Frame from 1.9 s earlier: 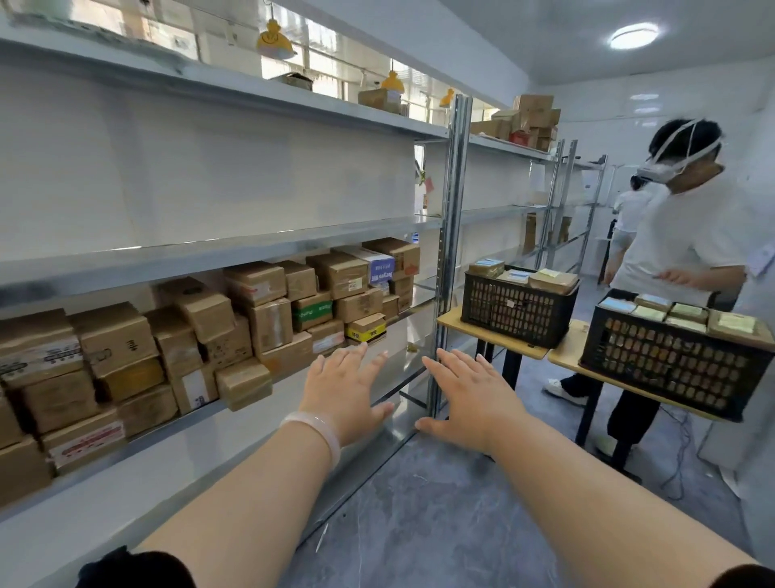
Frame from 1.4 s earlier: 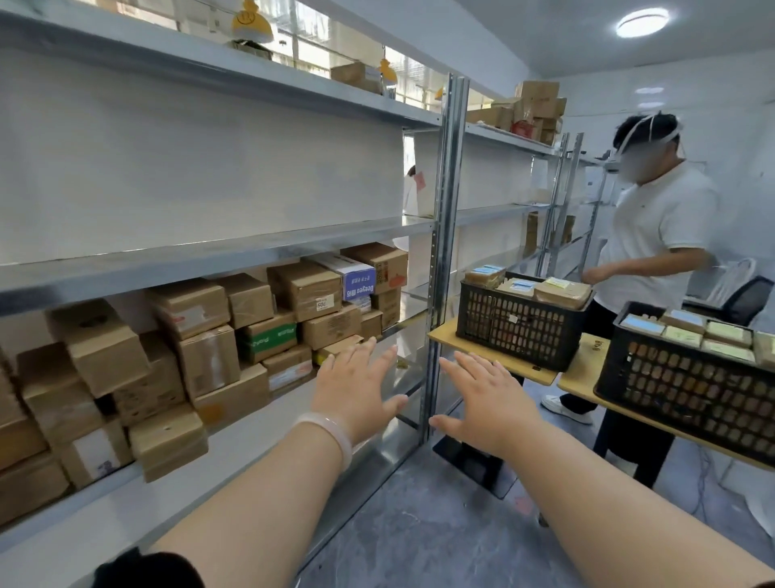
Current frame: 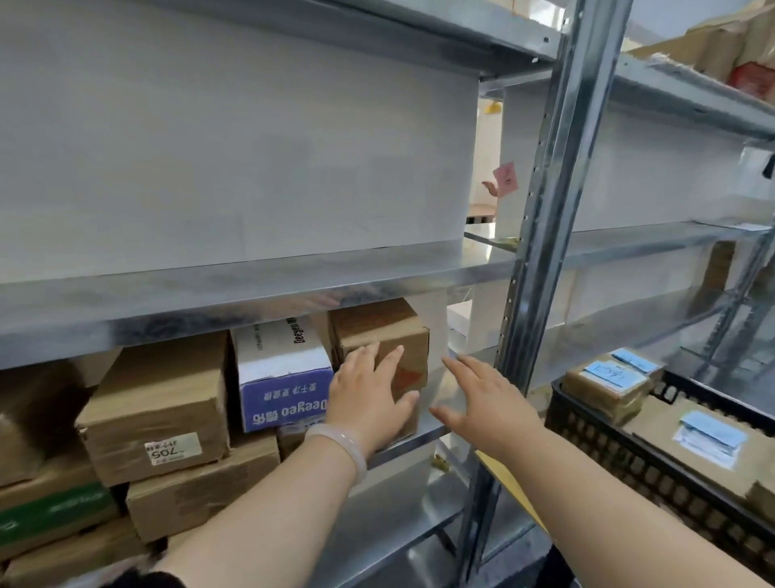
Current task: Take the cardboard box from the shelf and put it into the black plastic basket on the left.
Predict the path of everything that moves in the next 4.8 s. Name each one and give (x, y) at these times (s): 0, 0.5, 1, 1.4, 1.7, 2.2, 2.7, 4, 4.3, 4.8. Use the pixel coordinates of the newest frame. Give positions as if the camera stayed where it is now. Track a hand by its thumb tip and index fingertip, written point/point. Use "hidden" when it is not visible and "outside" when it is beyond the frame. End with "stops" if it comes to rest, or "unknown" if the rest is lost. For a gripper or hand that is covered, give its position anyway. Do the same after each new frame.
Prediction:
cardboard box with red print: (383, 343) (387, 342) (396, 350) (435, 373) (413, 394) (259, 474) outside hidden hidden hidden
left hand: (415, 385)/(397, 340) (392, 332)/(372, 313) (393, 338)/(364, 324) (439, 392)/(404, 366) (428, 450)/(389, 412) outside/(128, 566) unknown
right hand: (427, 400)/(443, 346) (406, 319)/(424, 306) (435, 333)/(432, 330) (510, 363)/(483, 364) (505, 401)/(470, 389) (384, 568)/(353, 439) unknown

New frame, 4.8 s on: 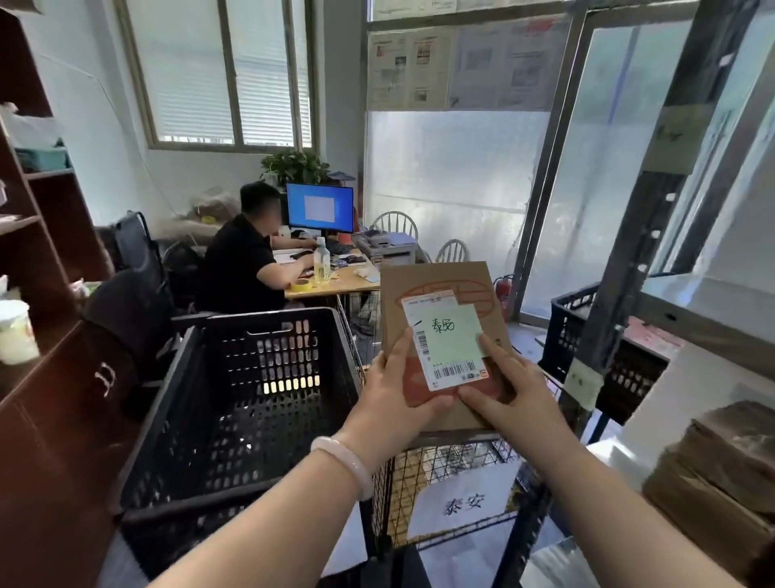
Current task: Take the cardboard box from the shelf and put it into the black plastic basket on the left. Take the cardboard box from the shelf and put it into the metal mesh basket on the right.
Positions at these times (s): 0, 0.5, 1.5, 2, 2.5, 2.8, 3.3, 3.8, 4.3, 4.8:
cardboard box with red print: (442, 347) (417, 324) (374, 375) (380, 379) stops
left hand: (454, 395)/(411, 322) (428, 334)/(393, 302) (379, 372)/(369, 352) (403, 347)/(394, 320) (478, 391)/(477, 337) (669, 549)/(688, 453) unknown
right hand: (461, 390)/(480, 332) (430, 335)/(440, 305) (389, 375)/(393, 356) (403, 357)/(413, 332) (480, 417)/(518, 363) outside unknown

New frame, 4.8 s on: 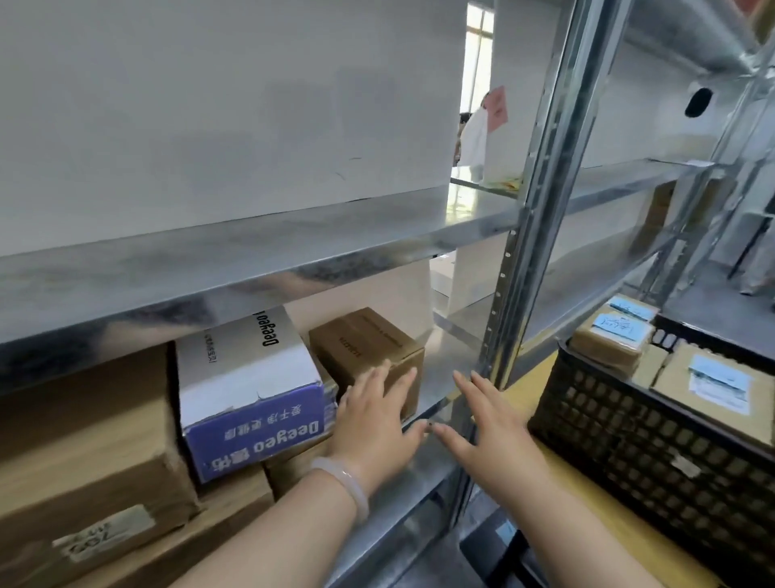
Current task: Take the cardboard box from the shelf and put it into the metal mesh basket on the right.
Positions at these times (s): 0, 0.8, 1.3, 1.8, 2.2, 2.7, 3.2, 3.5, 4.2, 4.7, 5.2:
brown P&G cardboard box: (368, 356) (372, 362) (422, 341) (546, 448) outside hidden hidden hidden hidden hidden hidden
left hand: (427, 414)/(412, 359) (377, 348)/(337, 331) (431, 354)/(383, 318) (539, 467)/(467, 412) outside unknown
right hand: (432, 420)/(457, 363) (381, 341)/(385, 317) (439, 348)/(436, 319) (602, 466)/(617, 398) (748, 536)/(578, 449) unknown

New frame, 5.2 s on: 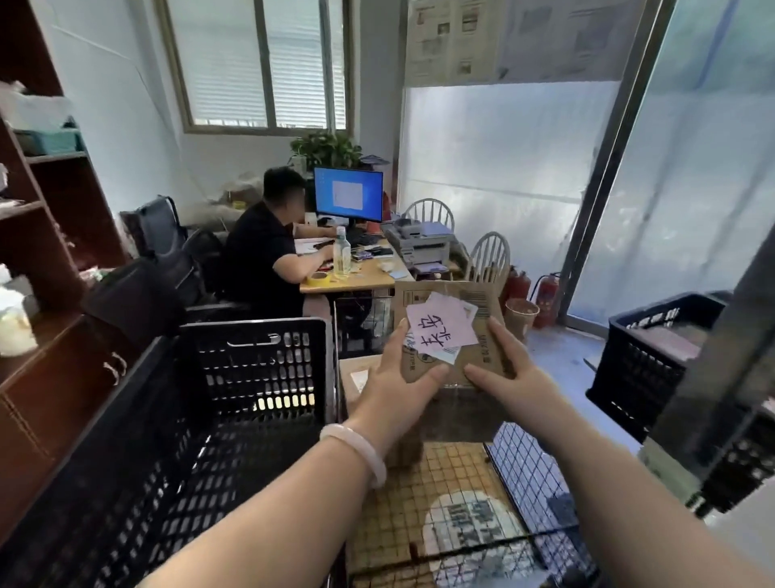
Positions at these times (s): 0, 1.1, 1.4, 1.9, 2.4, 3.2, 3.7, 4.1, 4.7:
brown P&G cardboard box: (449, 343) (435, 368) stops
left hand: (444, 361)/(405, 315) (428, 377)/(412, 355) (434, 376)/(417, 350) (459, 401)/(454, 346) outside unknown
right hand: (462, 366)/(485, 315) (443, 377)/(455, 352) (439, 375)/(452, 345) (472, 422)/(498, 361) unknown

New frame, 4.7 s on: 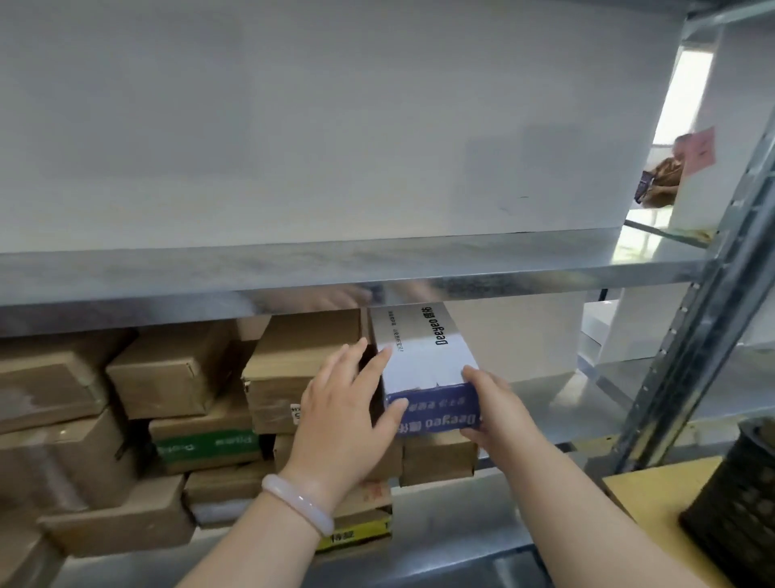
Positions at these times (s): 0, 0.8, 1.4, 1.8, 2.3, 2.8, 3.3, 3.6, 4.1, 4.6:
white and blue Deeyeo box: (424, 367) (475, 487) outside hidden hidden hidden hidden hidden hidden hidden
left hand: (403, 395)/(386, 338) (465, 572)/(445, 504) outside unknown
right hand: (462, 369)/(468, 374) (577, 556)/(530, 495) outside unknown

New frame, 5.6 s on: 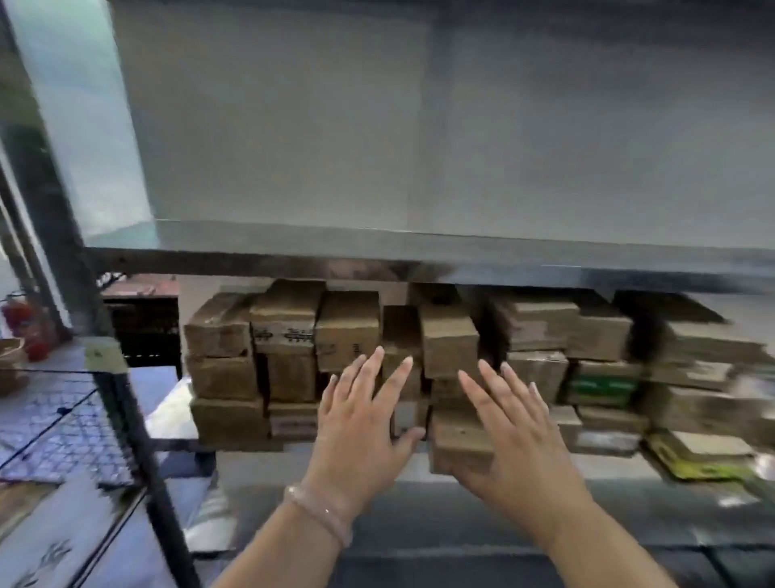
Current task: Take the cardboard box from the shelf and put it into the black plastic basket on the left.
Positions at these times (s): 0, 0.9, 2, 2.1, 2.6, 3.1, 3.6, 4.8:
small cardboard box with printed tape: hidden outside (768, 355) (763, 356) outside outside outside (286, 532)
left hand: (425, 423)/(408, 351) outside outside/(762, 340) outside/(754, 340) outside outside outside outside
right hand: (440, 456)/(470, 364) outside outside outside outside outside outside (366, 531)/(323, 438)

